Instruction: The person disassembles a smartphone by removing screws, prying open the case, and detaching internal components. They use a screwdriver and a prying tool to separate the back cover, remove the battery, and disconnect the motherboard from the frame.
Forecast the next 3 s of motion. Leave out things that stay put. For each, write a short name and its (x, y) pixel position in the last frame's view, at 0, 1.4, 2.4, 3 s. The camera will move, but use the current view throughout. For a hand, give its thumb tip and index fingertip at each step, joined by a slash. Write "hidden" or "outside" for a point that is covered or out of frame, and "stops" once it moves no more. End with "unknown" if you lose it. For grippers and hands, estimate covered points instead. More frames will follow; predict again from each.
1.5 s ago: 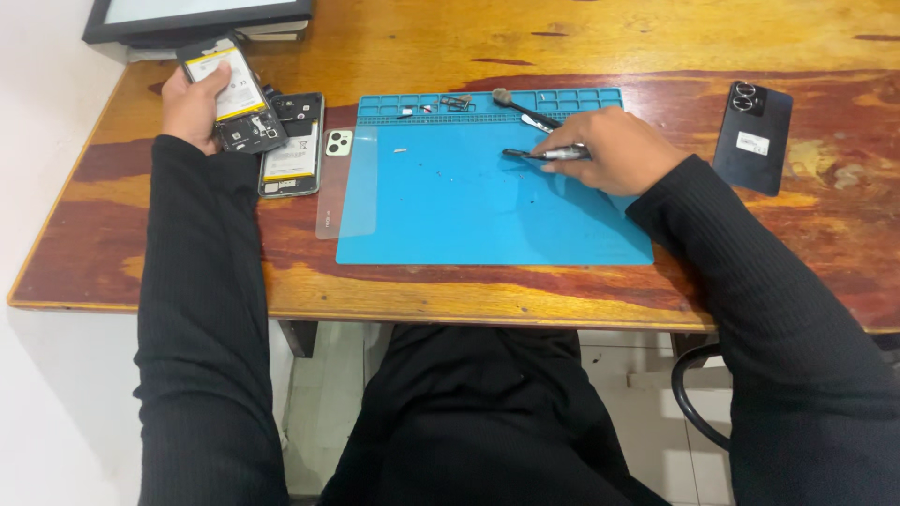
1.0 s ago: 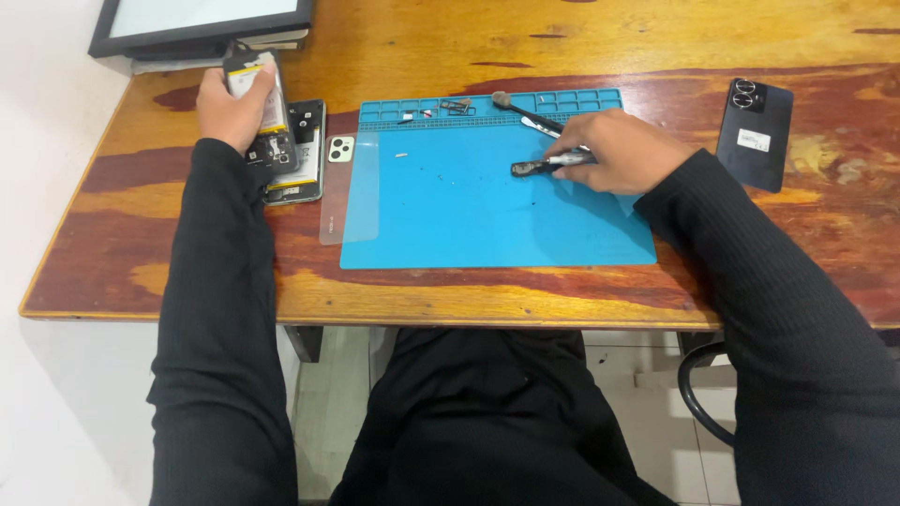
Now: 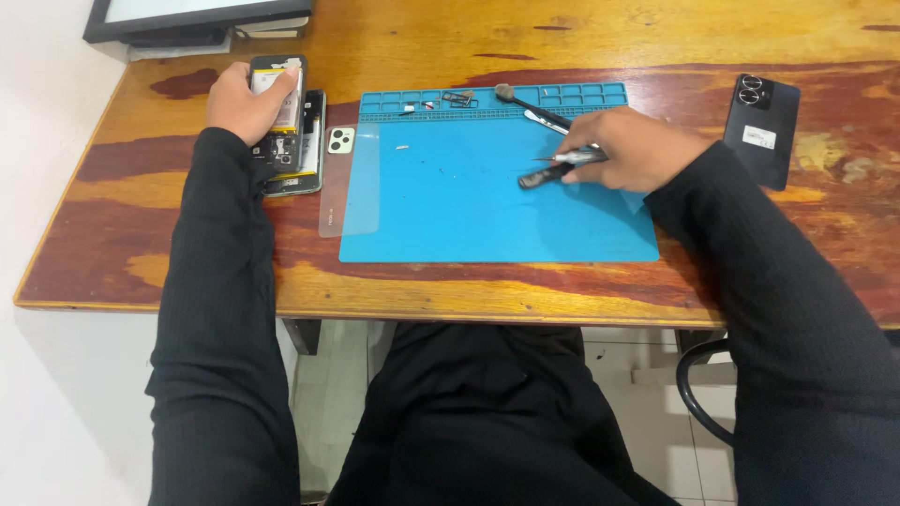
opened smartphone with yellow-edged battery: (280, 115) (285, 114) (298, 114) (301, 114)
silver precision screwdriver: (577, 156) (488, 176) (471, 174) (454, 216)
small black phone speaker module: (543, 176) (454, 170) (444, 155) (419, 206)
left hand: (292, 71)/(268, 80) (302, 73)/(272, 81) (317, 70)/(281, 84) (318, 70)/(284, 84)
right hand: (567, 182)/(559, 163) (478, 188)/(476, 174) (469, 180)/(464, 165) (455, 223)/(438, 210)

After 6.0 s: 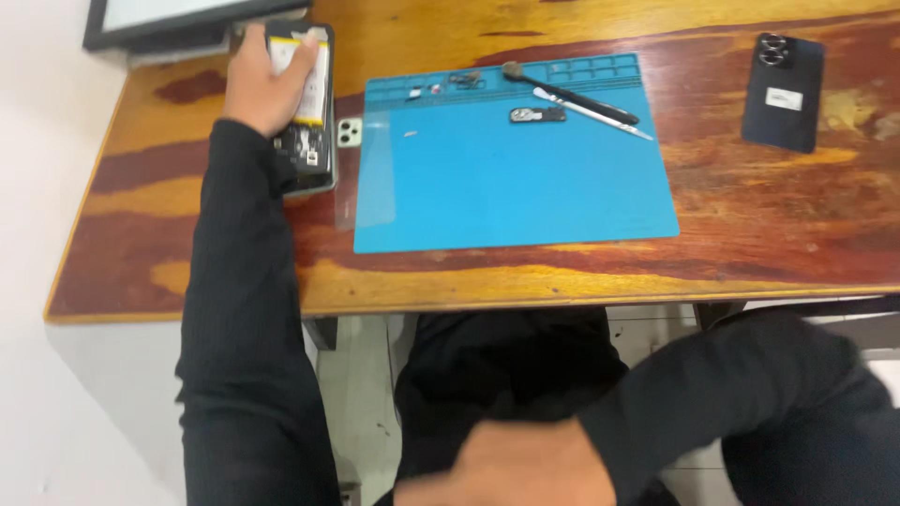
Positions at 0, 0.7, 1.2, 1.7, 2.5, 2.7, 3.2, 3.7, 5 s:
opened smartphone with yellow-edged battery: (300, 98) (471, 173) (477, 182) (469, 188) stops
silver precision screwdriver: hidden (541, 81) (528, 130) (534, 123) stops
black cleaning brush: (570, 96) (570, 96) (570, 96) (574, 100) (469, 156) (470, 162) (471, 163) (512, 156) (505, 182)
left hand: (317, 49)/(289, 56) (524, 172)/(503, 118) (520, 208)/(503, 148) (478, 108)/(469, 97) (393, 79)/(342, 46) stops

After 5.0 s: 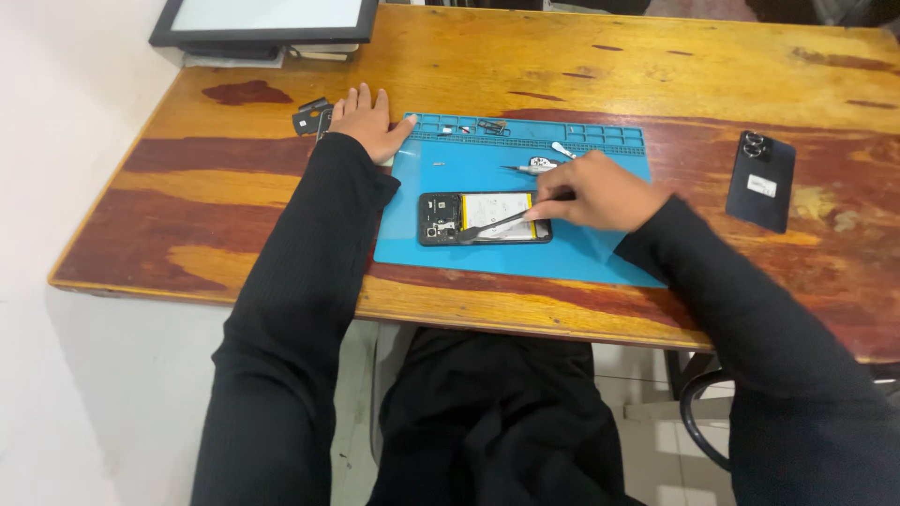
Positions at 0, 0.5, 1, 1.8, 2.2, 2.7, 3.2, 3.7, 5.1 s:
opened smartphone with yellow-edged battery: (484, 218) (484, 218) (484, 218) (484, 218) (484, 218) (484, 218) (484, 218) (481, 218) (441, 158)
black cleaning brush: (515, 218) (488, 195) (492, 212) (539, 179) (568, 204) (584, 183) (617, 139) (640, 151) (640, 151)
left hand: (418, 115)/(380, 83) (422, 114)/(384, 81) (423, 112)/(384, 80) (415, 116)/(378, 83) (408, 117)/(373, 87) (402, 117)/(367, 88) (407, 117)/(371, 89) (416, 116)/(378, 86) (400, 72)/(449, 110)
right hand: (523, 221)/(538, 213) (503, 203)/(522, 198) (509, 217)/(526, 210) (551, 193)/(580, 192) (579, 204)/(605, 202) (595, 194)/(616, 187) (616, 153)/(641, 142) (505, 232)/(514, 185) (543, 185)/(550, 177)

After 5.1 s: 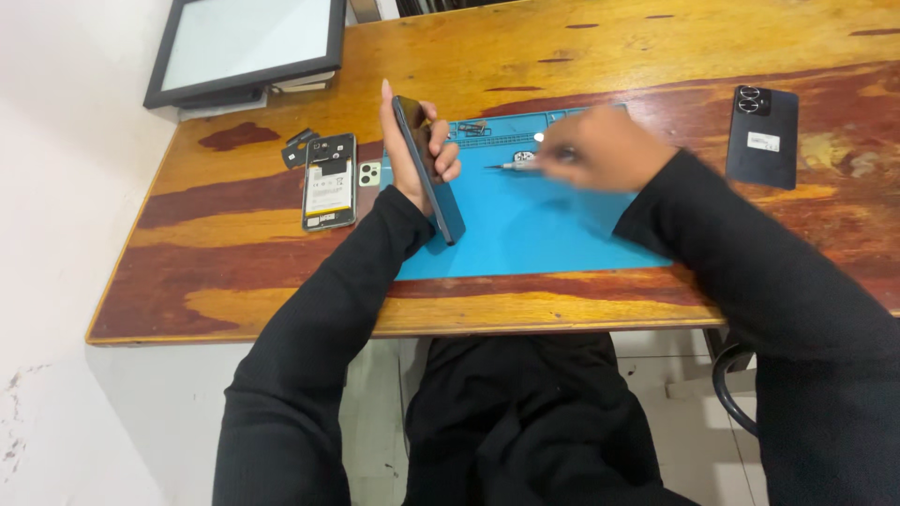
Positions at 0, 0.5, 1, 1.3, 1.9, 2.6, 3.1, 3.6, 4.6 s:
opened smartphone with yellow-edged battery: (427, 169) (441, 175) (445, 175) (451, 176) (453, 175) (455, 171) (436, 159) (452, 161) (491, 163)
silver metal prying tool: hidden (575, 149) (513, 128) (494, 159) (492, 165) (485, 162) (484, 201) (487, 183) (503, 172)
left hand: (379, 91)/(433, 119) (401, 91)/(453, 121) (391, 99)/(443, 126) (398, 103)/(445, 129) (400, 106)/(442, 134) (406, 99)/(443, 132) (392, 100)/(434, 124) (404, 97)/(446, 113) (474, 111)/(504, 154)
right hand: (539, 177)/(545, 167) (590, 164)/(593, 151) (538, 145)/(536, 142) (509, 172)/(495, 166) (506, 179)/(484, 165) (502, 177)/(480, 164) (487, 233)/(480, 203) (483, 248)/(498, 202) (496, 255)/(522, 197)

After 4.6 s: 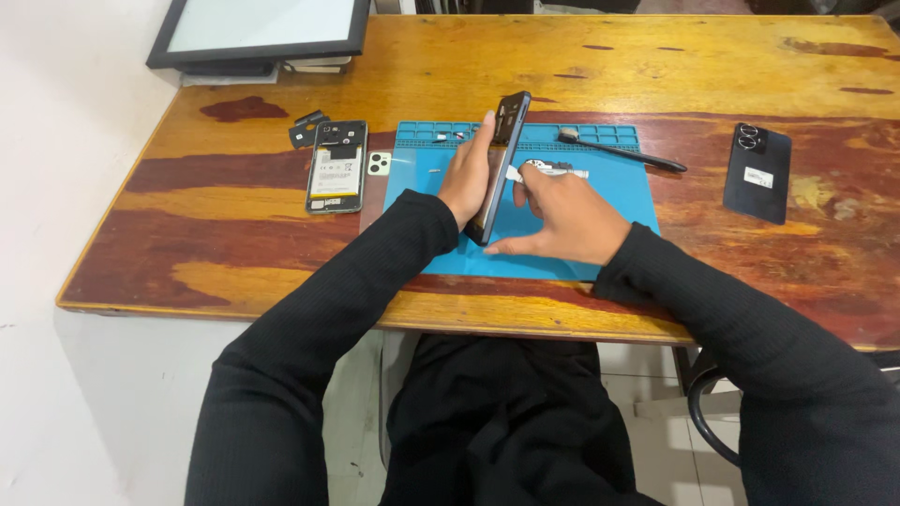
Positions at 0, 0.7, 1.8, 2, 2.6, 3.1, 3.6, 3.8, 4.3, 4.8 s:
opened smartphone with yellow-edged battery: (499, 167) (460, 148) (429, 128) (421, 125) (370, 97) (380, 102) (383, 100) (385, 101) (401, 93) (400, 82)
silver metal prying tool: (517, 176) (487, 217) (478, 203) (477, 205) (442, 176) (441, 178) (439, 177) (437, 187) (467, 161) (501, 130)
left hand: (485, 115)/(509, 161) (435, 100)/(461, 139) (408, 92)/(437, 120) (404, 89)/(431, 115) (348, 58)/(382, 83) (359, 68)/(390, 95) (360, 65)/(394, 96) (364, 62)/(395, 93) (349, 59)/(404, 59) (397, 54)/(405, 45)
right hand: (493, 258)/(524, 205) (471, 267)/(494, 238) (465, 213)/(486, 229) (456, 210)/(478, 232) (422, 179)/(459, 212) (416, 181)/(456, 215) (414, 177)/(450, 211) (412, 187)/(447, 216) (441, 177)/(491, 192) (466, 164)/(485, 125)

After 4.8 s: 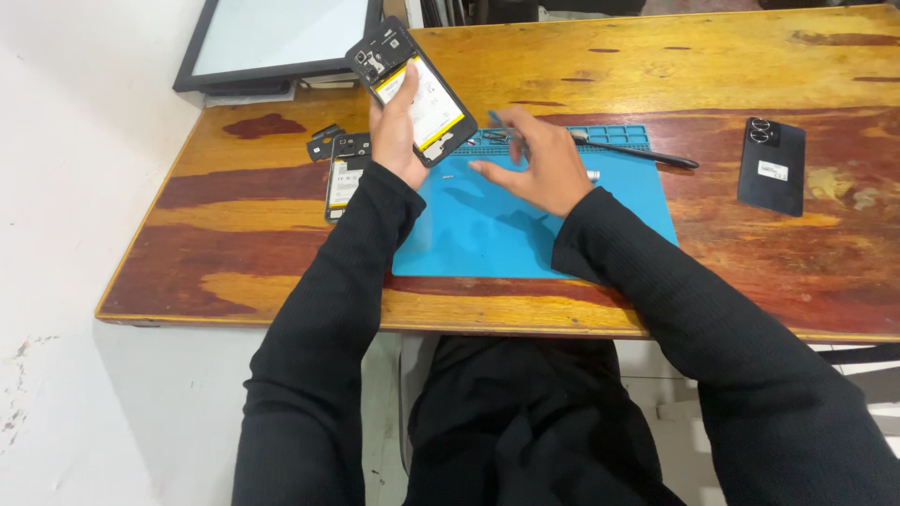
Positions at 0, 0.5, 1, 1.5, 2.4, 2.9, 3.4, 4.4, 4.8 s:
opened smartphone with yellow-edged battery: (412, 93) (427, 124) (420, 130) (429, 123) (456, 148) (469, 155) (475, 157) (478, 157) (468, 143)
silver metal prying tool: (512, 135) (489, 202) (475, 213) (485, 195) (481, 180) (497, 172) (500, 171) (519, 141) (512, 139)
left hand: (409, 66)/(416, 57) (409, 79)/(434, 102) (407, 87)/(399, 101) (394, 82)/(418, 81) (424, 94)/(454, 113) (483, 129)/(456, 81) (461, 110)/(465, 93) (475, 123)/(479, 113) (484, 142)/(468, 82)
right hand: (478, 169)/(496, 130) (476, 186)/(469, 163) (461, 205)/(463, 171) (463, 201)/(477, 180) (467, 186)/(470, 136) (475, 168)/(484, 133) (482, 153)/(497, 144) (503, 131)/(519, 143) (497, 140)/(505, 118)

